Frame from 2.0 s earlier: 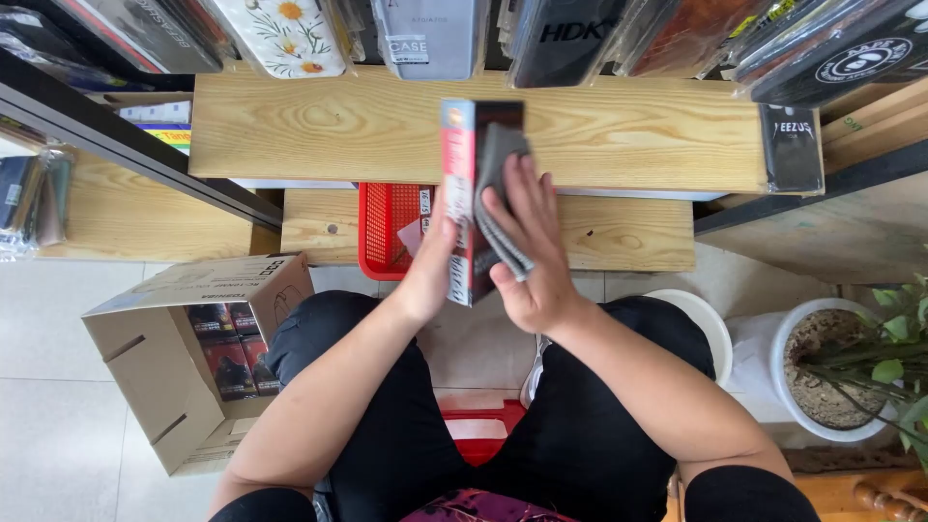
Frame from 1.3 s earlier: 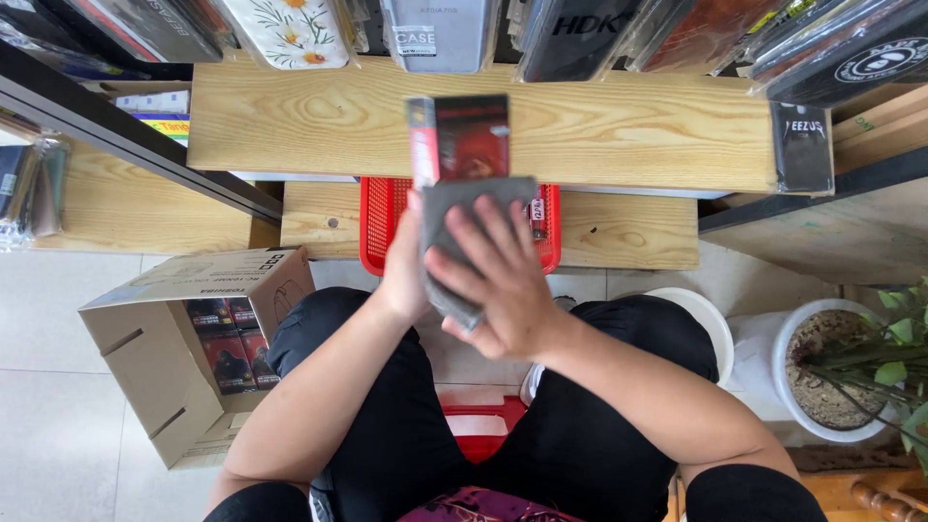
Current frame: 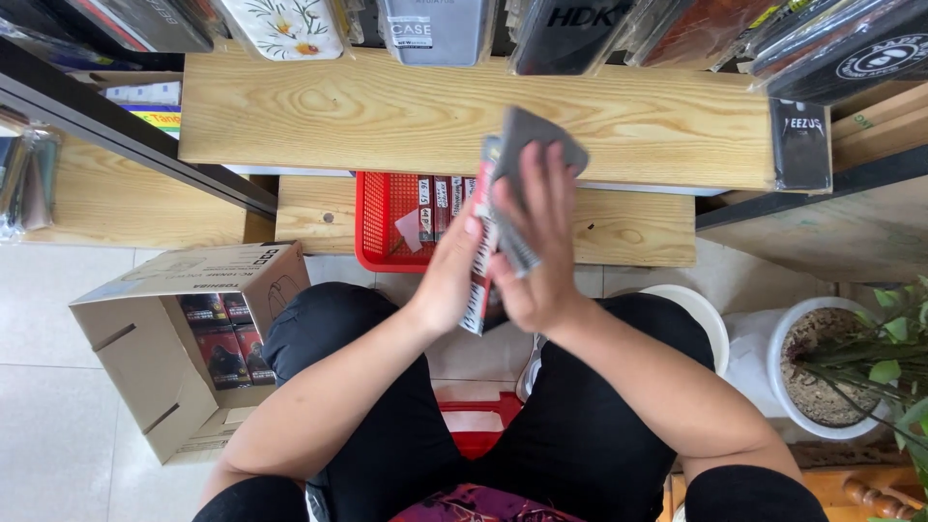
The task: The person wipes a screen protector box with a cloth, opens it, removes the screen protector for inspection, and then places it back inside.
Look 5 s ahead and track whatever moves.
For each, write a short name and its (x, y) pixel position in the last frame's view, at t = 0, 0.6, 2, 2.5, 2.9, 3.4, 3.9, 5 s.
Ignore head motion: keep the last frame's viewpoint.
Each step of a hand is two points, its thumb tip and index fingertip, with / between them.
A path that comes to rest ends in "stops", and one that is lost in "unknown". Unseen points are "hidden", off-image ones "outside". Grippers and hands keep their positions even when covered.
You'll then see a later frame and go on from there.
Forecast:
red and black screen protector box: (493, 235) (485, 218) (511, 247) (477, 198) (474, 197) (527, 263) (526, 268) (402, 164)
gray cleaning cloth: (531, 177) (498, 204) (530, 186) (477, 237) (480, 239) (573, 225) (578, 240) (479, 243)
left hand: (479, 212)/(492, 163) (455, 199)/(497, 186) (490, 230)/(521, 189) (436, 198)/(480, 174) (430, 180)/(482, 189) (523, 279)/(536, 208) (520, 283)/(540, 222) (366, 149)/(403, 133)
right hand: (494, 256)/(495, 182) (468, 277)/(461, 203) (514, 230)/(540, 132) (437, 316)/(417, 249) (448, 302)/(434, 235) (584, 284)/(556, 195) (589, 287)/(546, 219) (464, 285)/(476, 205)

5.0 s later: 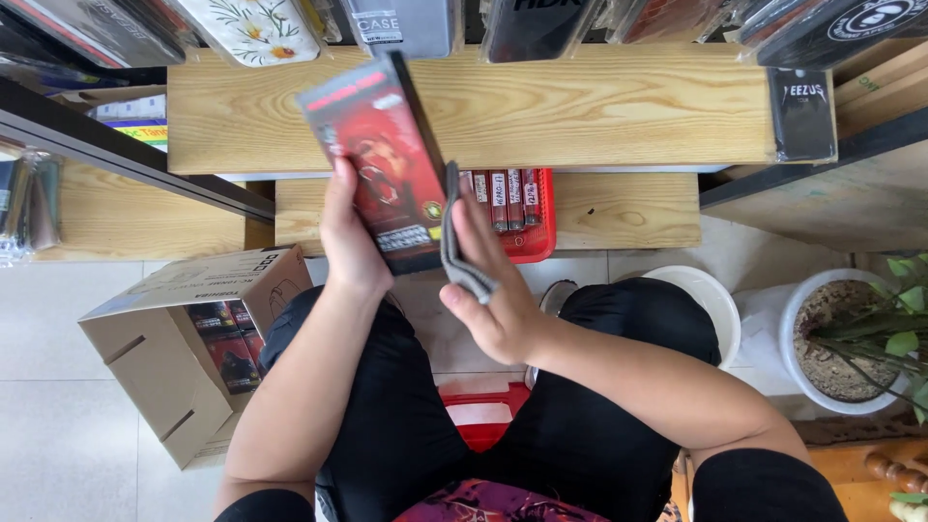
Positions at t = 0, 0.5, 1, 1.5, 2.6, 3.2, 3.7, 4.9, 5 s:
red and black screen protector box: (380, 164) (469, 219) (364, 154) (450, 196) (445, 178) (438, 184) (376, 135) (386, 155) (359, 144)
gray cleaning cloth: (458, 239) (519, 184) (489, 262) (511, 221) (542, 220) (520, 235) (532, 194) (496, 225) (475, 224)
left hand: (340, 151)/(381, 132) (460, 196)/(450, 160) (314, 143)/(365, 137) (421, 187)/(414, 153) (493, 215)/(457, 170) (485, 216)/(448, 176) (391, 180)/(391, 173) (434, 187)/(410, 156) (404, 175)/(383, 146)
right hand: (446, 283)/(453, 201) (499, 230)/(530, 130) (523, 233)/(479, 183) (504, 231)/(506, 148) (561, 171)/(535, 136) (536, 180)/(507, 157) (565, 148)/(542, 135) (478, 245)/(469, 200) (473, 249)/(469, 201)

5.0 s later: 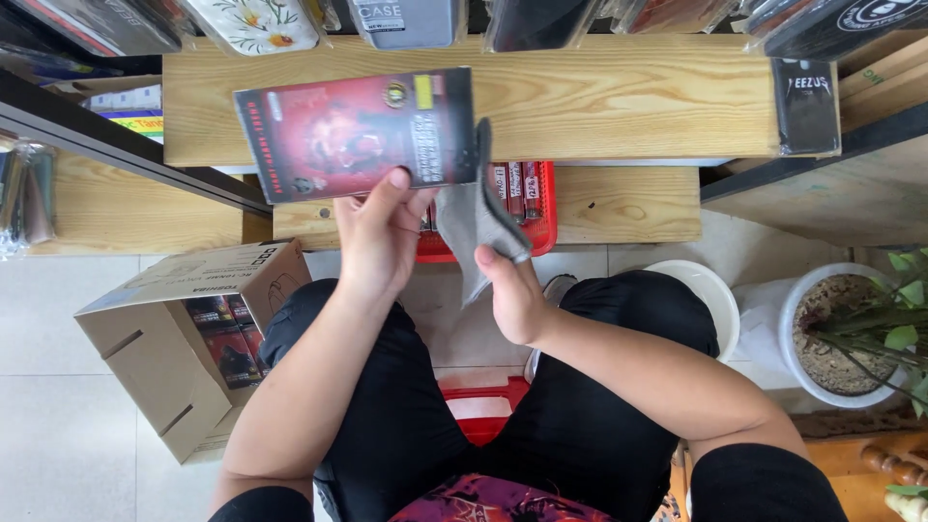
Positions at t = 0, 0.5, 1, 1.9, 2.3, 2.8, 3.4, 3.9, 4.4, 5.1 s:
red and black screen protector box: (360, 135) (429, 172) (381, 149) (404, 167) (479, 260) (433, 182) (504, 253) (477, 243) (453, 212) (427, 181)
gray cleaning cloth: (477, 218) (554, 173) (498, 226) (455, 242) (506, 188) (441, 248) (534, 144) (491, 172) (448, 238) (421, 283)
left hand: (406, 168)/(384, 138) (477, 213)/(452, 184) (438, 184)/(412, 153) (356, 167)/(420, 132) (467, 200)/(506, 172) (383, 146)/(449, 150) (495, 229)/(510, 171) (461, 190)/(456, 145) (418, 179)/(422, 141) (393, 164)/(400, 135)
right hand: (475, 243)/(471, 194) (568, 193)/(558, 108) (506, 250)/(515, 163) (416, 326)/(385, 264) (471, 232)/(473, 154) (412, 326)/(398, 254) (559, 170)/(549, 87) (489, 232)/(459, 152) (463, 308)/(417, 253) (448, 375)/(394, 315)

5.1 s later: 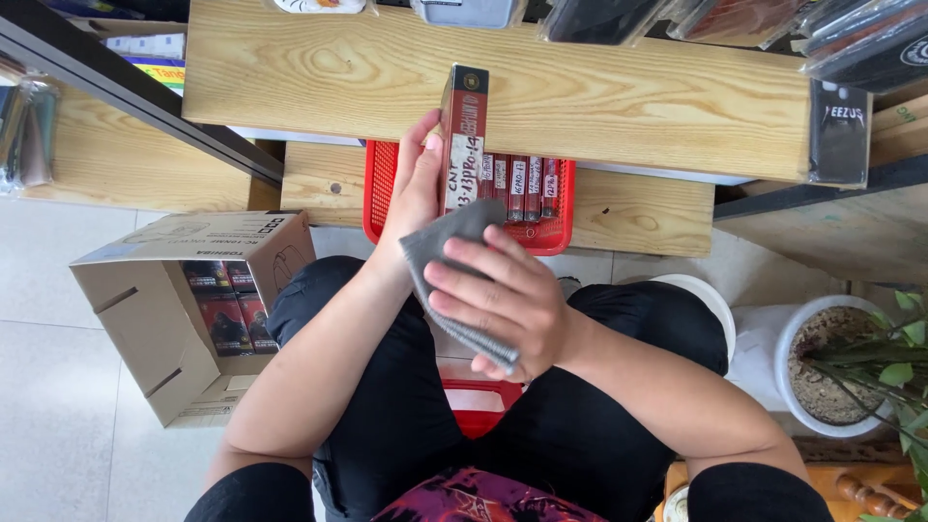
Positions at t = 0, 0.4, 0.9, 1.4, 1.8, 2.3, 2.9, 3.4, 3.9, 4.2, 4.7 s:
red and black screen protector box: (463, 167) (495, 221) (488, 220) (460, 167) (510, 244) (446, 153) (435, 138) (526, 233) (474, 158) (530, 239) (452, 155)
gray cleaning cloth: (457, 273) (510, 197) (519, 159) (454, 270) (536, 157) (453, 227) (568, 191) (551, 150) (480, 240) (555, 159) (471, 275)
left hand: (431, 145)/(439, 116) (489, 170)/(502, 141) (473, 163)/(477, 125) (430, 140)/(439, 107) (500, 187)/(501, 141) (415, 136)/(404, 97) (444, 133)/(426, 124) (507, 211)/(528, 180) (429, 164)/(448, 125) (528, 228)/(519, 149) (423, 167)/(437, 111)
right hand: (477, 369)/(424, 302) (521, 250)/(482, 198) (511, 235)/(493, 169) (475, 352)/(425, 297) (544, 202)/(523, 140) (462, 307)/(448, 240) (618, 141)/(581, 135) (527, 228)/(534, 131) (453, 316)/(442, 245) (540, 222)/(558, 125) (445, 360)/(427, 293)

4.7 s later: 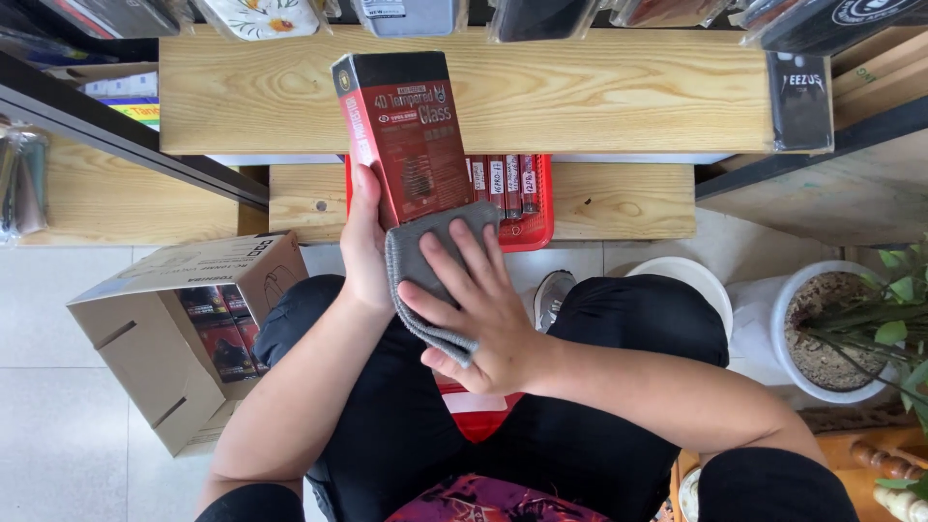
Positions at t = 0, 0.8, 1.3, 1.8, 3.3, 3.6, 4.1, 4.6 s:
red and black screen protector box: (410, 160) (513, 229) (485, 240) (399, 147) (417, 146) (391, 149) (367, 147) (361, 125)
gray cleaning cloth: (439, 273) (572, 137) (504, 148) (421, 256) (533, 166) (498, 227) (500, 212) (528, 191)
left hand: (381, 173)/(393, 120) (480, 235)/(501, 169) (468, 212)/(476, 147) (341, 136)/(402, 121) (457, 171)/(446, 156) (442, 177)/(421, 146) (430, 164)/(405, 141) (361, 151)/(393, 131)
right hand: (424, 357)/(397, 293) (603, 123)/(573, 73) (505, 212)/(510, 115) (407, 337)/(378, 273) (567, 148)/(516, 117) (502, 213)/(487, 175) (507, 269)/(513, 259) (573, 216)/(541, 148)

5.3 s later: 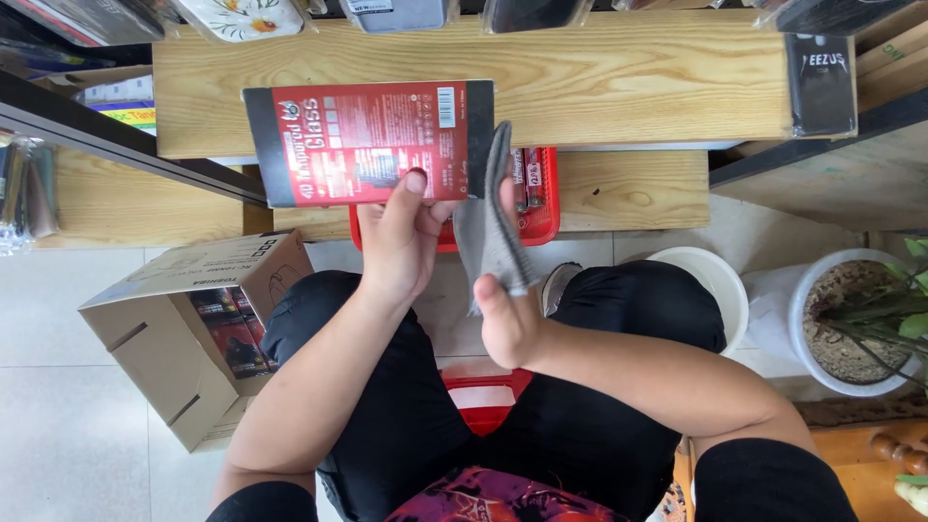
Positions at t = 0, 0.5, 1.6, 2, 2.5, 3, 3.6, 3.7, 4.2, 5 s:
red and black screen protector box: (371, 144) (458, 191) (382, 146) (434, 176) (369, 143) (367, 148) (414, 130) (425, 132) (451, 201) (490, 241)
gray cleaning cloth: (490, 225) (578, 125) (515, 210) (557, 145) (490, 212) (490, 210) (527, 182) (516, 186) (466, 208) (529, 188)
left hand: (419, 172)/(409, 141) (501, 240)/(484, 200) (416, 176)/(415, 139) (478, 220)/(464, 178) (417, 179)/(412, 143) (426, 176)/(413, 145) (438, 187)/(404, 133) (428, 193)/(372, 122) (414, 190)/(465, 180) (468, 270)/(500, 203)
right hand: (476, 280)/(498, 195) (609, 169)/(613, 81) (541, 225)/(507, 140) (563, 203)/(577, 102) (492, 245)/(488, 148) (497, 238)/(502, 148) (573, 143)/(518, 110) (517, 202)/(500, 151) (436, 305)/(409, 237) (531, 256)/(490, 179)

